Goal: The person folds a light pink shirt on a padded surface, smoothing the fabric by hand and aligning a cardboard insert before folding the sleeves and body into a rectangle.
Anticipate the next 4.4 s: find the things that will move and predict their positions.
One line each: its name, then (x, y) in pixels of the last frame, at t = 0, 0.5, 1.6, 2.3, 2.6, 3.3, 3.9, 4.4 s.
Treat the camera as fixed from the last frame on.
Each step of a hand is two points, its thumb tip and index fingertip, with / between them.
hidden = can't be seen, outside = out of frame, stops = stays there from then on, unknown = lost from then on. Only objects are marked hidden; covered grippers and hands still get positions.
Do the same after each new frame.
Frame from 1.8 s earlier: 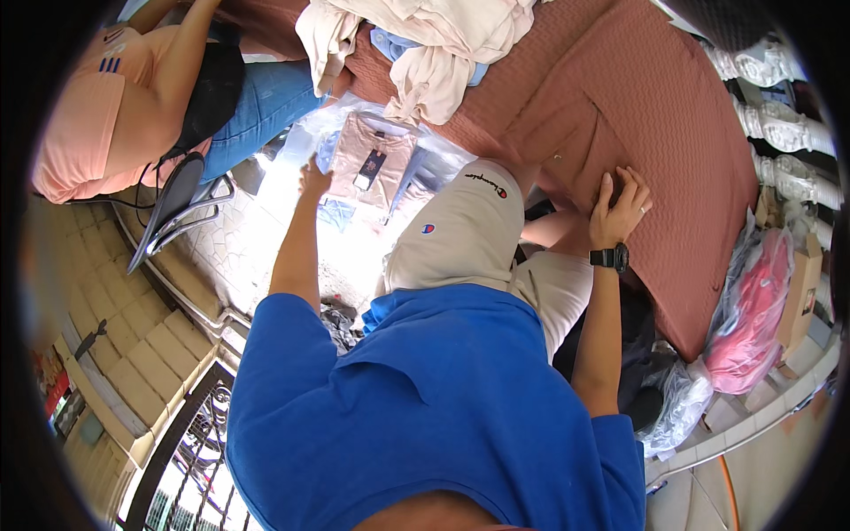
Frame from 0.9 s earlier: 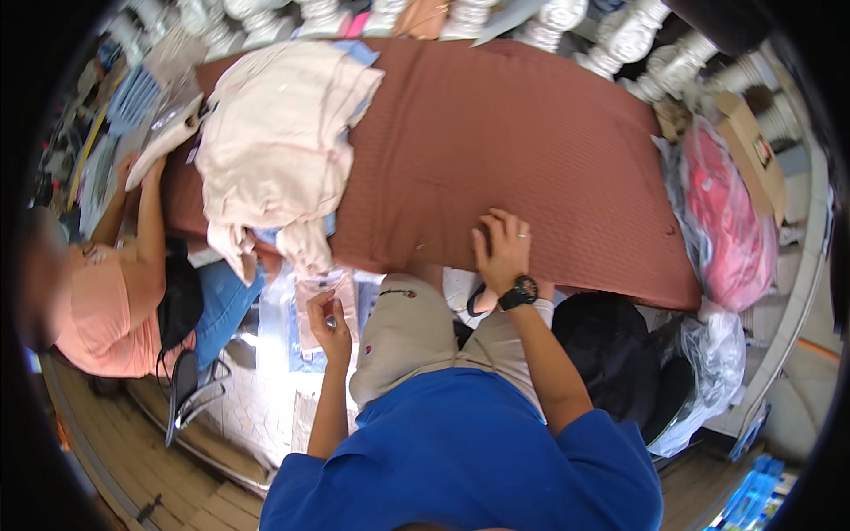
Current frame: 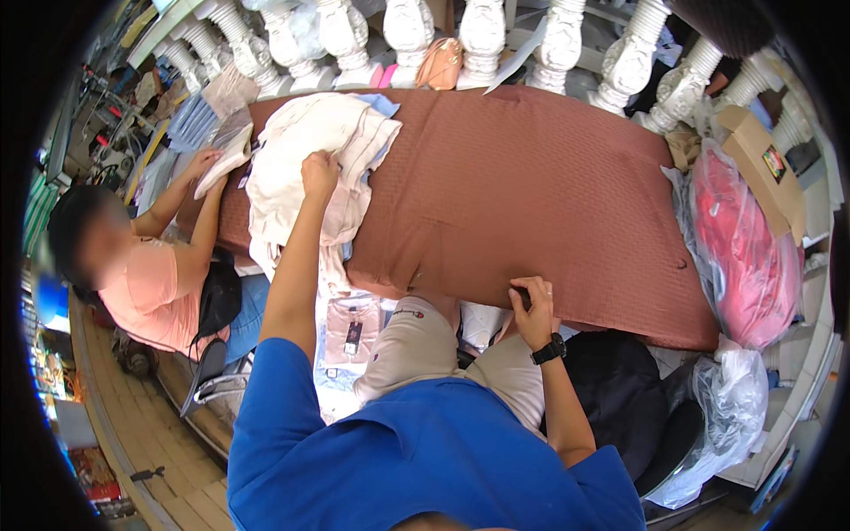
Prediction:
light pink shirt: (305, 162) (328, 169) (340, 210) (453, 232) (504, 189) (508, 201) (460, 192) (513, 153)
left hand: (335, 154)/(328, 157) (336, 91)/(342, 93) (228, 108)/(273, 92) (230, 112)/(261, 90) (412, 96)/(407, 82) (445, 242)/(450, 234) (545, 241)/(515, 210) (467, 145)/(473, 137)
right hand: (517, 291)/(517, 283) (512, 274)/(519, 261) (581, 155)/(568, 159) (667, 183)/(656, 177) (618, 144)/(625, 138) (496, 273)/(498, 233) (442, 53)/(456, 55) outside

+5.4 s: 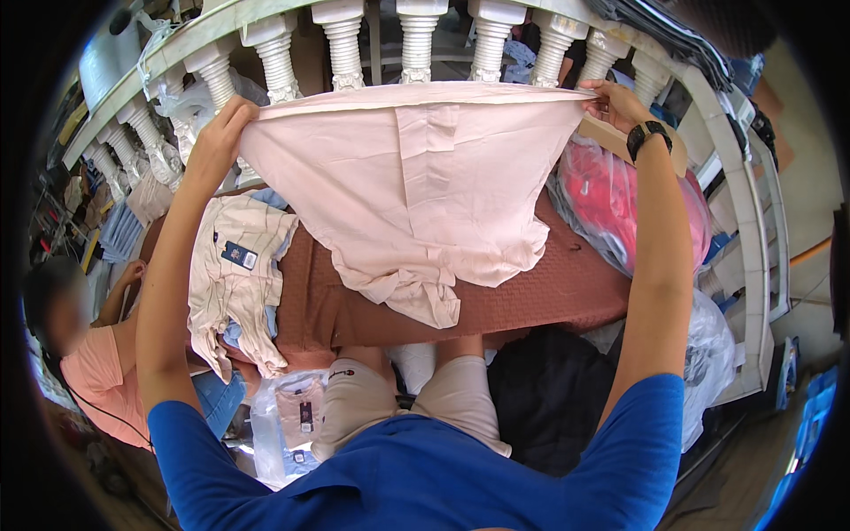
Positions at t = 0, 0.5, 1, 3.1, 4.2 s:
light pink shirt: (418, 192) (422, 204) (415, 202) (197, 202) (417, 280)
left hand: (250, 119)/(253, 111) (253, 152)/(256, 147) (248, 147)/(238, 152) (88, 152)/(106, 132) (534, 333)/(546, 314)
right hand: (592, 82)/(579, 80) (567, 105)/(571, 99) (565, 108)/(567, 105) (387, 85)/(381, 89) (527, 181)/(528, 170)

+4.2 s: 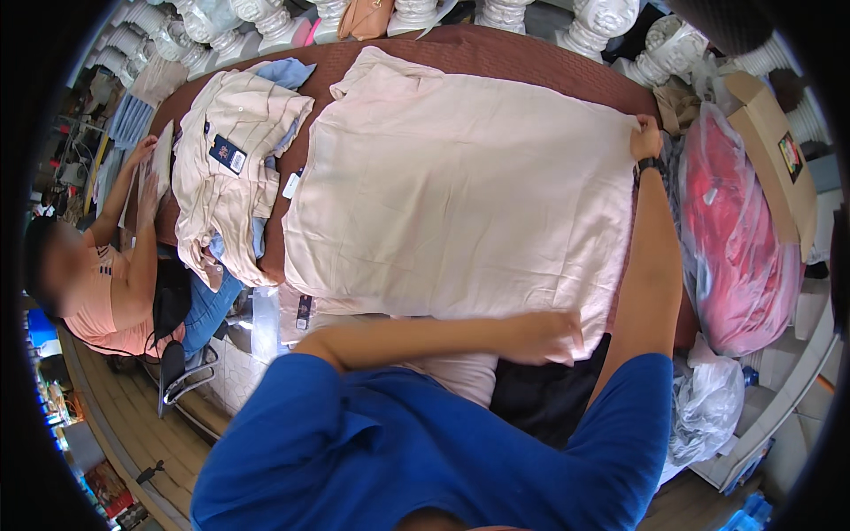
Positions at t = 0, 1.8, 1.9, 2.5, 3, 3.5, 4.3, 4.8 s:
light pink shirt: (458, 199) (463, 197) (463, 197) (463, 197) (455, 198) (439, 223) (438, 200) (438, 200)
left hand: (568, 351)/(593, 336) (374, 115)/(365, 91) (377, 134)/(369, 101) (349, 221)/(346, 185) (318, 273)/(319, 272) (305, 299)/(295, 293) (321, 168)/(316, 161) (280, 156)/(280, 155)
right hand: (634, 126)/(639, 114) (579, 148)/(595, 129) (563, 173)/(583, 153) (583, 262)/(608, 240) (600, 310)/(601, 318) (617, 315)/(622, 321) (354, 215)/(354, 185) (348, 218)/(353, 184)

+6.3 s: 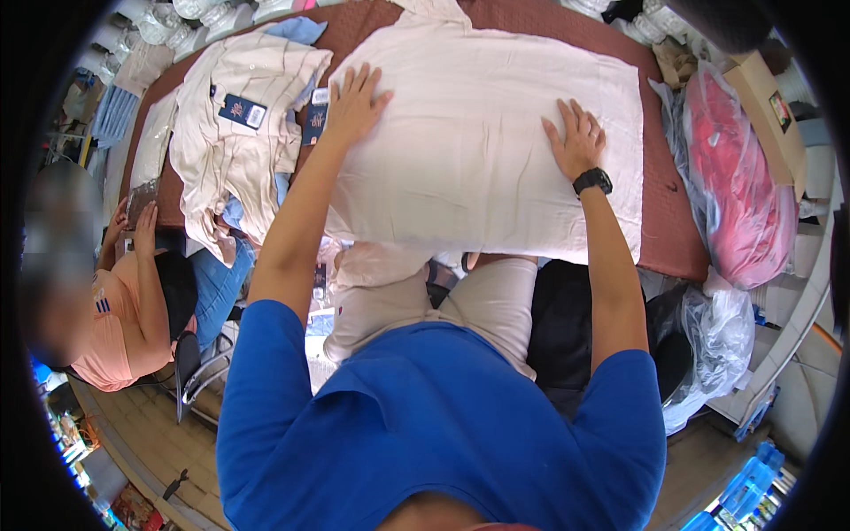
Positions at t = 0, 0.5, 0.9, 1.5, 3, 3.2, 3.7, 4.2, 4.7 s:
stack of clear plastic bags with white inserts: hidden hidden hidden (48, 292) (48, 292) (48, 292) (149, 152) (328, 156) (647, 242)
left hand: (390, 97)/(380, 69) (427, 140)/(417, 105) (422, 137)/(415, 105) (295, 150)/(287, 132) (285, 177)/(272, 161) (270, 177)/(248, 166) (132, 250)/(164, 189) (278, 206)/(259, 179) (466, 225)/(475, 174)
right hand: (547, 125)/(563, 101) (549, 124)/(565, 101) (548, 119)/(564, 96) (483, 165)/(495, 133) unknown

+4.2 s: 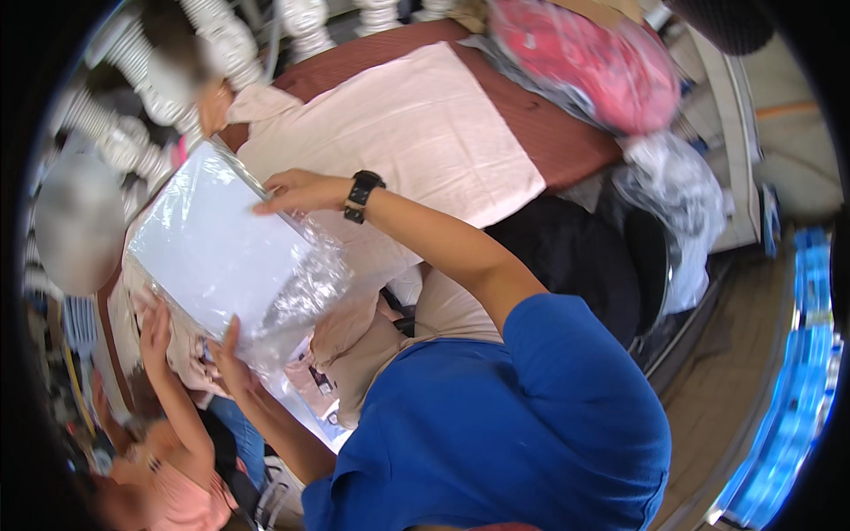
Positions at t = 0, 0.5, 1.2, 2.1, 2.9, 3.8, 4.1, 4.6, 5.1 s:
stack of clear plastic bags with white inserts: (232, 252) (499, 159) (674, 170) (678, 171) hidden (658, 169) stops
single clear plastic bag with white insert: hidden hidden hidden hidden (621, 110) (386, 208) stops
left hand: (236, 320)/(215, 310) (359, 248)/(349, 210) (355, 269)/(358, 255) (366, 260)/(371, 253) (403, 242)/(403, 214) (303, 210)/(301, 202) (296, 214)/(296, 209) (295, 214)/(294, 213) (292, 213)/(279, 213)
right hand: (261, 209)/(262, 196) (540, 158)/(559, 130) (698, 192)/(707, 198) (704, 191)/(716, 195) (658, 148)/(652, 138) (319, 192)/(313, 186) (312, 207)/(312, 203) stops

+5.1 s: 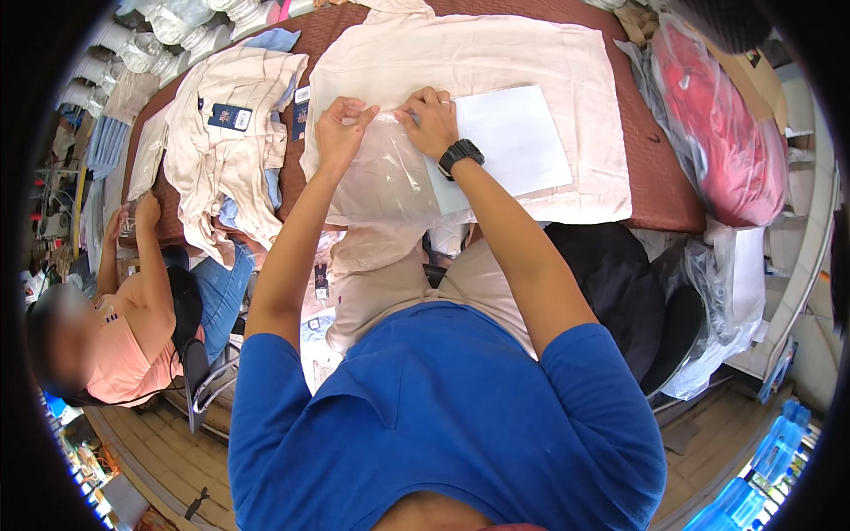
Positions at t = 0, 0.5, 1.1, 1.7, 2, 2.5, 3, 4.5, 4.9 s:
left hand: (376, 112)/(362, 106) (379, 143)/(390, 138) (382, 162)/(397, 140) (375, 163)/(380, 164) (387, 168)/(388, 149) (380, 185)/(389, 184) (407, 204)/(424, 184) (386, 225)/(389, 216) (325, 192)/(322, 176)

